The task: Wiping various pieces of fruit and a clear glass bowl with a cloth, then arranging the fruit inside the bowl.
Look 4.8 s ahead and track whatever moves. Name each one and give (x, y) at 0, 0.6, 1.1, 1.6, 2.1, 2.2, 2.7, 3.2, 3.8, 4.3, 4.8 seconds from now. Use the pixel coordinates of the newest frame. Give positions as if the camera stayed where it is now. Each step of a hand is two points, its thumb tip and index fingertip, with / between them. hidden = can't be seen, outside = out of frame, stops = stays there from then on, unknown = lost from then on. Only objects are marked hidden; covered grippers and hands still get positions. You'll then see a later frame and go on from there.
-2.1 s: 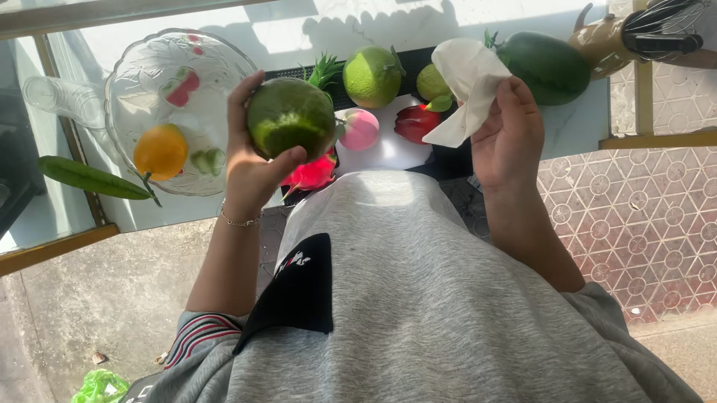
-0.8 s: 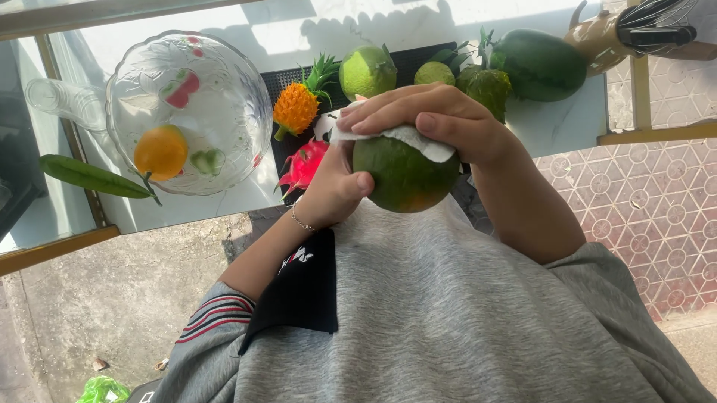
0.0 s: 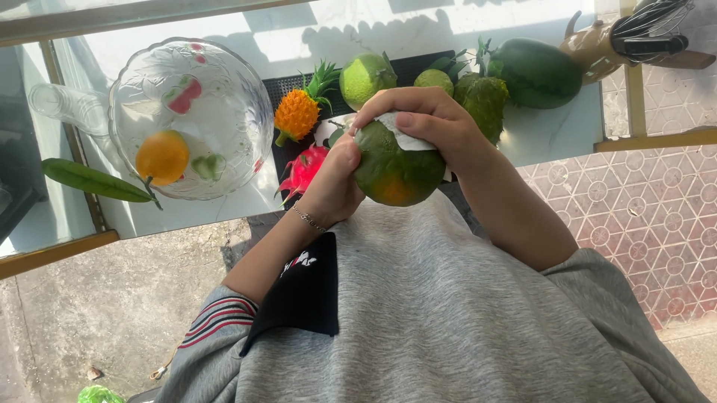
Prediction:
dark green orange with a small leaf: (398, 163) hidden hidden hidden (352, 128) (361, 131) (377, 152) (382, 148) stops
white wiping cloth: (406, 132) (412, 128) (403, 106) (401, 111) (408, 160) (413, 164) (411, 176) (441, 164) (361, 124) (376, 76) (368, 103)
yellow mango with a long leaf: (162, 157) (162, 157) (162, 157) (162, 157) (162, 157) (162, 157) (168, 147) (156, 126) (328, 121) (361, 139) (337, 78)
left hand: (349, 151)/(384, 115) (370, 178)/(370, 94) (406, 191)/(358, 144) (394, 190)/(406, 183) (381, 180)/(357, 109) (394, 179)/(382, 114) (197, 155)/(151, 114) (177, 150)/(136, 119) (310, 104)/(349, 75) (339, 121)/(354, 70) (306, 97)/(318, 51)
right hand: (402, 130)/(361, 134) (404, 169)/(395, 123) (424, 110)/(389, 75) (413, 101)/(385, 110) (391, 185)/(388, 104) (388, 189)/(395, 105) (390, 189)/(405, 133) (428, 177)/(442, 122) (383, 175)/(359, 67) (394, 83)/(358, 41) (340, 144)/(397, 76)

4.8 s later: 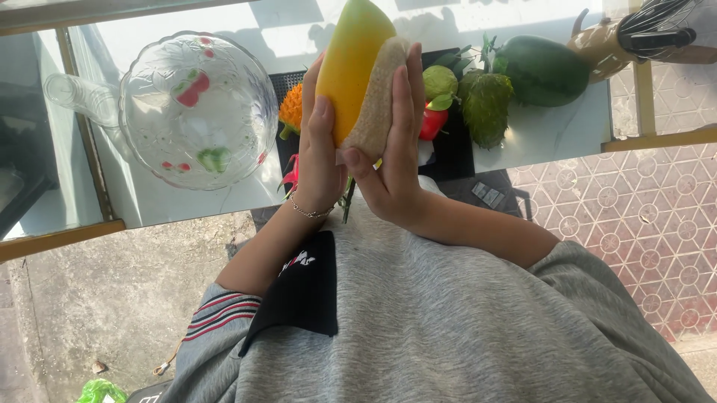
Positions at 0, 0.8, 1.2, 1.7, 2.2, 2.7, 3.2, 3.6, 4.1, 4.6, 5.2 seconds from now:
white wiping cloth: (379, 101) (449, 27) (348, 122) (384, 76) (456, 66) (438, 102) (339, 235) (362, 193) (413, 107) (442, 61) (438, 97)
yellow mango with a long leaf: (354, 69) (416, 103) (330, 69) (380, 139) (394, 87) (356, 73) (350, 72) (356, 83) (374, 81) (422, 50) (405, 59)
clear glass bowl with fruit pattern: (198, 110) (198, 110) (198, 110) (198, 110) (198, 110) (198, 110) (198, 110) (198, 110) (198, 110) (198, 110) (185, 118)
left hand: (317, 94)/(330, 50) (390, 139)/(380, 67) (279, 76)/(348, 63) (334, 97)/(389, 91) (377, 106)/(387, 72) (315, 70)/(364, 66) (324, 72)/(350, 68) (331, 86)/(360, 82) (348, 97)/(360, 80) (262, 145)/(233, 132) (192, 188)/(152, 182)
right hand: (350, 141)/(409, 73) (477, 20)/(435, 26) (336, 189)/(317, 151) (407, 80)/(381, 24) (497, 27)/(459, 18) (466, 91)/(432, 57) (344, 227)/(336, 220) (350, 201)/(349, 192) (380, 134)/(404, 52) (410, 75)/(444, 24) (415, 65)/(428, 42)

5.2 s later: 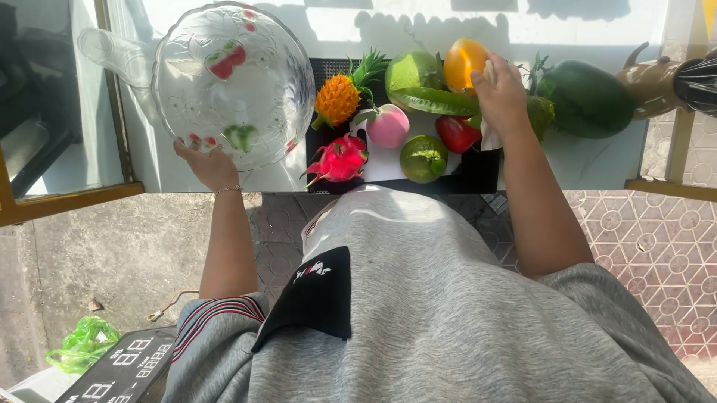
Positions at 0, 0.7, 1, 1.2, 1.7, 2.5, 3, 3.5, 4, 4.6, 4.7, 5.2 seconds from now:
white wiping cloth: (488, 110) (331, 70) (333, 73) (336, 76) (261, 117) (336, 61) (280, 91) (358, 75) (295, 135) (345, 83) (341, 90) (356, 92)
yellow mango with a long leaf: (466, 65) (492, 18) stops
clear glass bowl with fruit pattern: (233, 87) (246, 82) (267, 67) (267, 55) (252, 36) (257, 34) (271, 51) (275, 51) (286, 60) (292, 66) stops
left hand: (214, 151)/(175, 137) (234, 139)/(181, 117) (212, 64)/(208, 47) (214, 59)/(227, 47) (225, 51)/(217, 30) (229, 52)/(224, 31) (239, 59)/(236, 37) (240, 56)/(240, 35) (237, 58)/(232, 34) (241, 58)/(237, 33) stops
right hand: (474, 72)/(492, 50) (344, 68)/(338, 46) (301, 80)/(309, 49) (292, 88)/(314, 50) (244, 125)/(247, 100) (299, 87)/(322, 44) (262, 111)/(263, 78) (328, 114)/(342, 62) (272, 145)/(284, 125) (297, 106)/(336, 82) (296, 108)/(339, 83) (314, 108)/(343, 81)

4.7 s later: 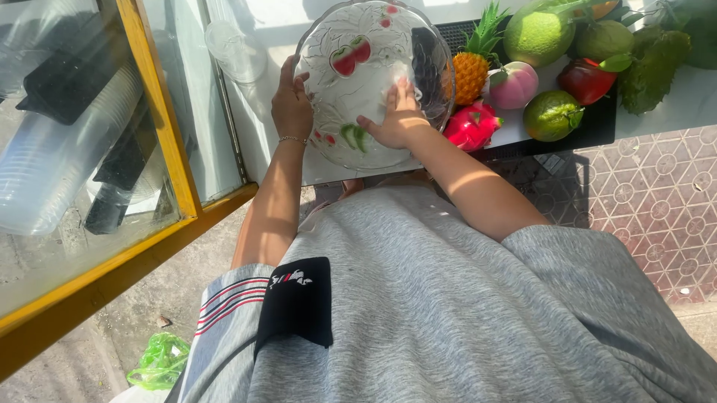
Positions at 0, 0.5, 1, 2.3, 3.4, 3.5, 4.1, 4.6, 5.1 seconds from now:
white wiping cloth: (400, 92) (415, 91) (414, 137) (310, 72) (311, 98) (339, 58) (392, 126) (357, 141) (404, 83)
clear glass bowl with fruit pattern: (374, 86) (374, 86) (374, 80) (367, 70) (363, 81) (365, 79) (366, 75) (369, 76) (362, 93)
left hand: (297, 79)/(291, 56) (297, 76)/(291, 53) (297, 74)/(293, 52) (295, 69)/(285, 41) (270, 69)/(283, 54) (270, 69)/(282, 54) (286, 65)/(284, 50) (300, 66)/(286, 41) (347, 149)/(331, 131)
right hand: (358, 120)/(394, 85) (375, 116)/(398, 81) (381, 171)/(406, 142) (302, 85)/(301, 46) (299, 121)/(295, 82) (317, 96)/(312, 53) (361, 175)/(376, 127) (366, 159)/(355, 142) (395, 116)/(392, 91)

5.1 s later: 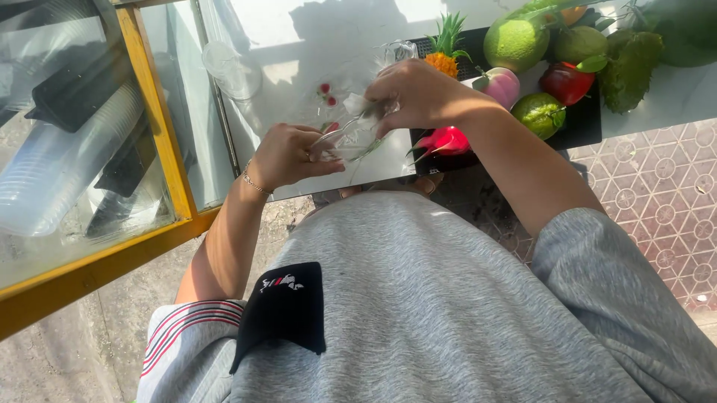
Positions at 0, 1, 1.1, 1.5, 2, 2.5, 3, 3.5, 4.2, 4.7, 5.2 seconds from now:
white wiping cloth: (387, 106) (368, 45) (379, 68) (363, 83) (361, 70) (331, 92) (351, 103) (373, 141) (457, 120) (446, 80) (353, 86)
clear glass bowl with fruit pattern: (350, 118) (317, 106) (313, 105) (313, 107) (311, 107) (313, 100) (305, 101) (308, 102) (337, 63) (329, 108) (334, 113)
left hand: (338, 169)/(323, 154) (285, 135)/(281, 149) (278, 132)/(282, 141) (271, 131)/(275, 137) (273, 129)/(281, 134) (279, 128)/(279, 142) (275, 122)/(278, 139) (269, 121)/(271, 131) (329, 127)/(299, 145) (351, 184)/(332, 182) (336, 187)/(334, 186)
right hand: (380, 136)/(376, 114) (355, 91)/(360, 47) (361, 105)/(361, 66) (355, 129)/(353, 89) (346, 105)/(350, 63) (318, 137)/(311, 92) (354, 121)/(348, 87) (365, 157)/(355, 143) (473, 112)/(463, 103) (486, 79)/(450, 54) (359, 102)/(354, 83)

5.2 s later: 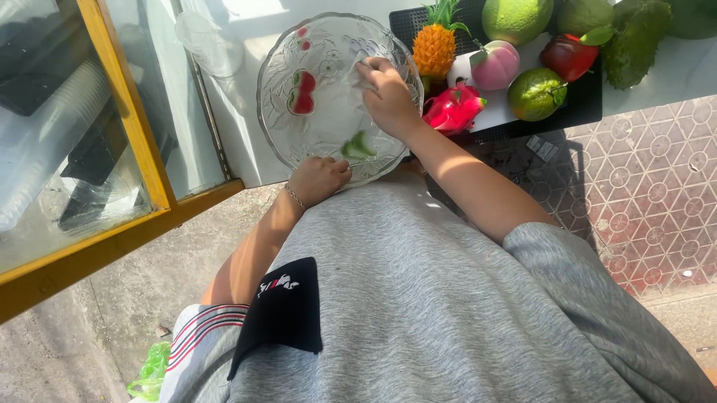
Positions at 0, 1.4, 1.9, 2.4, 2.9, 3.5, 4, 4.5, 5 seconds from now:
white wiping cloth: (363, 74) (674, 78) (695, 61) stops
clear glass bowl with fruit pattern: (339, 100) (357, 72) stops
small dark green watermelon: (691, 16) (691, 16) (691, 16) outside (625, 2) (328, 40) (330, 23) stops
round light green pomelo: (516, 16) (516, 16) (516, 16) (516, 16) (516, 16) (516, 16) (538, 10) (408, 40) (395, 40)
left hand: (342, 179)/(340, 177) (364, 136)/(346, 118) (445, 131)/(448, 105) (446, 124)/(453, 101) (515, 110)/(517, 37) (351, 60)/(295, 42) (354, 49)/(300, 19) (351, 47)/(297, 15) (360, 53)/(290, 28)
right hand: (366, 88)/(360, 67) (635, 108)/(665, 83) (673, 29)/outside (691, 18)/outside (566, 83)/outside (549, 21)/(608, 17) (514, 14)/outside (402, 76)/(425, 4) (399, 77)/(386, 8)

